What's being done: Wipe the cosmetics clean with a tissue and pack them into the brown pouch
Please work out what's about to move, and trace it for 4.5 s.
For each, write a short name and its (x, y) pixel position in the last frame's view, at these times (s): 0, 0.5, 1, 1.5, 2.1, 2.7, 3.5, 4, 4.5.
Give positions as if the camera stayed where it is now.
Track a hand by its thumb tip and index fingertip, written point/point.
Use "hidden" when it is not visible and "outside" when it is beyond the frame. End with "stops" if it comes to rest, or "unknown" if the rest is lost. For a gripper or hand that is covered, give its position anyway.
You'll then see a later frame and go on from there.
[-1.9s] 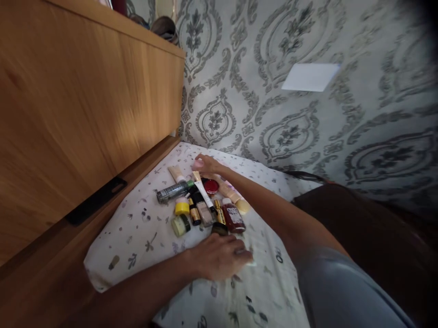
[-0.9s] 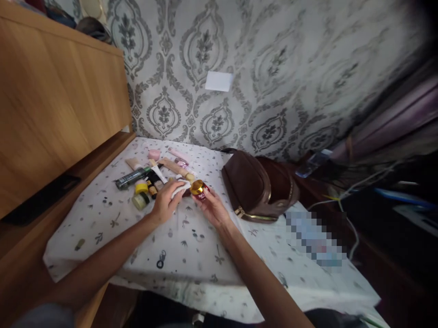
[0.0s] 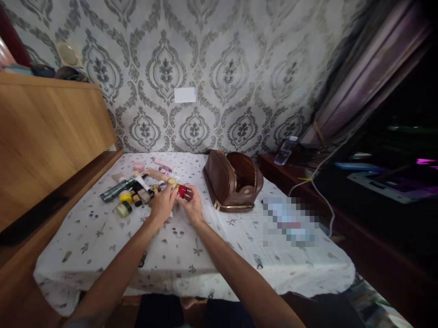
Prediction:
white tissue: (172, 190) (168, 188) (169, 201) (167, 188) (176, 194) (180, 197) (171, 190) (168, 187) (171, 199)
red jar with gold lid: (183, 192) (180, 196) (178, 194) (176, 191) (186, 189) (186, 188) (177, 199) (178, 187) (184, 192)
left hand: (176, 189)/(174, 192) (173, 187)/(176, 189) (174, 185)/(176, 189) (175, 189)/(170, 180) (173, 188)/(178, 181) (178, 191)/(179, 180) (170, 189)/(176, 185) (174, 186)/(177, 187) (173, 185)/(178, 190)
right hand: (175, 197)/(184, 187) (169, 202)/(176, 190) (170, 201)/(177, 188) (177, 193)/(177, 188) (182, 190)/(185, 185) (182, 190)/(183, 185) (179, 192)/(177, 191) (180, 191)/(181, 188) (175, 195)/(184, 184)

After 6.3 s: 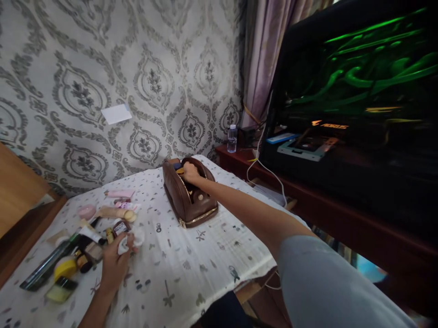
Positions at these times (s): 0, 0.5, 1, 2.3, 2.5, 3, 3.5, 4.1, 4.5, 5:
white tissue: (130, 242) (135, 241) (135, 241) (123, 265) (113, 264) (99, 248) (104, 242) (120, 245) (117, 247) (124, 244)
amber bottle with white cap: (120, 228) (120, 228) (120, 228) (114, 231) (115, 233) (101, 263) (98, 272) (122, 240) (116, 246) (129, 234)
left hand: (134, 237)/(133, 246) (140, 238)/(137, 252) (137, 238)/(136, 250) (123, 262)/(123, 264) (110, 265)/(114, 262) (100, 259)/(106, 242) (97, 236)/(114, 238) (122, 252)/(131, 239) (128, 252)/(123, 228) (134, 249)/(127, 230)

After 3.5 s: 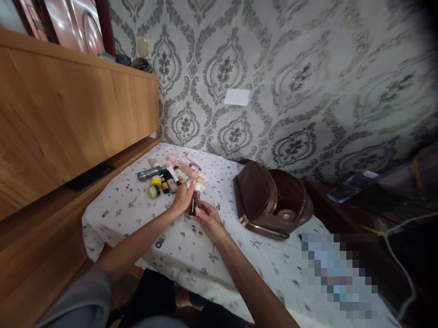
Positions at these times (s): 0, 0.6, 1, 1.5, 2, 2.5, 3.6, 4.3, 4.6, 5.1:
white tissue: (194, 186) (205, 196) (203, 196) (205, 198) (199, 190) (201, 183) (204, 198) (195, 187) (189, 183) (211, 196)
amber bottle with white cap: (195, 201) (215, 195) (212, 196) (218, 195) (216, 196) (215, 193) (211, 187) (206, 192) (203, 193) (214, 202)
left hand: (196, 179)/(198, 187) (206, 202)/(212, 198) (209, 205)/(211, 186) (209, 206)/(211, 190) (202, 194)/(206, 183) (203, 193)/(206, 181) (210, 197)/(215, 200) (206, 190)/(200, 182) (196, 181)/(196, 183) (209, 206)/(217, 192)
right hand: (195, 207)/(194, 202) (214, 196)/(213, 190) (210, 197)/(206, 192) (219, 195)/(219, 193) (227, 195)/(226, 197) (223, 197)/(226, 203) (209, 200)/(214, 202) (205, 201)/(210, 204) (206, 200)/(211, 202) (216, 197)/(218, 204)

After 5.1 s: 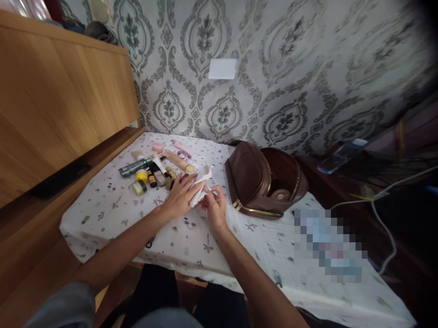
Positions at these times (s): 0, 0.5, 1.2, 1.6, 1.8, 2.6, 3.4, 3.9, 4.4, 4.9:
white tissue: (201, 185) (187, 187) (198, 202) (229, 185) (283, 207) (272, 232) (267, 232) (270, 231) stops
amber bottle with white cap: (203, 192) (198, 189) (208, 197) (269, 188) (313, 163) (291, 181) (289, 181) (286, 181) stops
left hand: (200, 196)/(206, 180) (196, 189)/(194, 185) (206, 208)/(208, 193) (233, 192)/(237, 187) (265, 204)/(277, 202) (255, 217)/(266, 223) (252, 216)/(263, 225) (250, 217)/(262, 225) (253, 216)/(261, 225) (255, 215)/(261, 225)
right hand: (205, 186)/(209, 193) (209, 184)/(209, 189) (211, 190)/(212, 193) (274, 177)/(270, 180) (322, 154)/(317, 152) (295, 179)/(282, 178) (290, 181)/(279, 181) (294, 180)/(281, 179) (293, 186)/(277, 179) (287, 189)/(273, 177)

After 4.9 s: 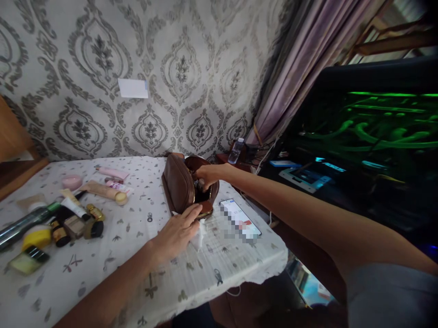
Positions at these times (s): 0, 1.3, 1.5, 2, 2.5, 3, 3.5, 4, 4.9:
white tissue: (200, 233) (200, 232) (199, 233) (199, 233) (191, 238) (119, 230) outside (79, 232) (114, 251)
amber bottle with white cap: (201, 184) (200, 189) (200, 189) (201, 190) (200, 189) (203, 193) stops
left hand: (186, 226)/(193, 233) (182, 228)/(194, 231) (181, 229)/(193, 232) (182, 231)/(194, 234) (176, 242)/(190, 237) (101, 239)/(123, 220) outside (72, 235)/(84, 228) (114, 244)/(121, 226)
right hand: (206, 190)/(197, 182) (205, 194)/(203, 188) (205, 196)/(203, 189) (204, 197)/(204, 188) (202, 193)/(202, 188) (146, 216)/(143, 220) (94, 237)/(98, 218) (97, 215)/(98, 205) (112, 237)/(111, 242)

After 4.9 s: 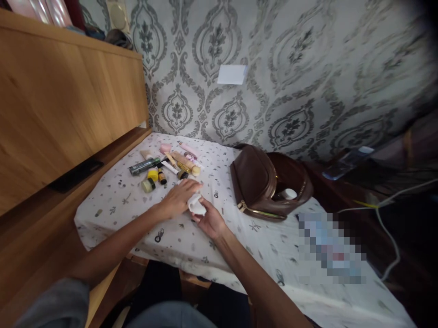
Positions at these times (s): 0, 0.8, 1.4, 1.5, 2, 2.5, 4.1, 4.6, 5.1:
white tissue: (196, 204) (211, 195) (196, 181) (196, 180) (210, 188) (198, 173) (215, 203) (218, 212) (218, 214)
beige foundation bottle with black cap: hidden (207, 203) (199, 202) (199, 203) (208, 201) (200, 198) (212, 189) (215, 192) (216, 192)
left hand: (197, 200)/(202, 190) (209, 189)/(207, 175) (193, 172)/(197, 177) (192, 172)/(196, 178) (209, 188)/(206, 175) (197, 174)/(201, 178) (208, 206)/(221, 193) (211, 217)/(226, 205) (210, 221)/(225, 207)
right hand: (196, 195)/(194, 197) (208, 189)/(205, 191) (201, 193)/(197, 195) (203, 191)/(198, 196) (211, 189)/(209, 188) (200, 194)/(199, 193) (213, 188)/(212, 191) (216, 186)/(213, 190) (218, 186)/(213, 188)

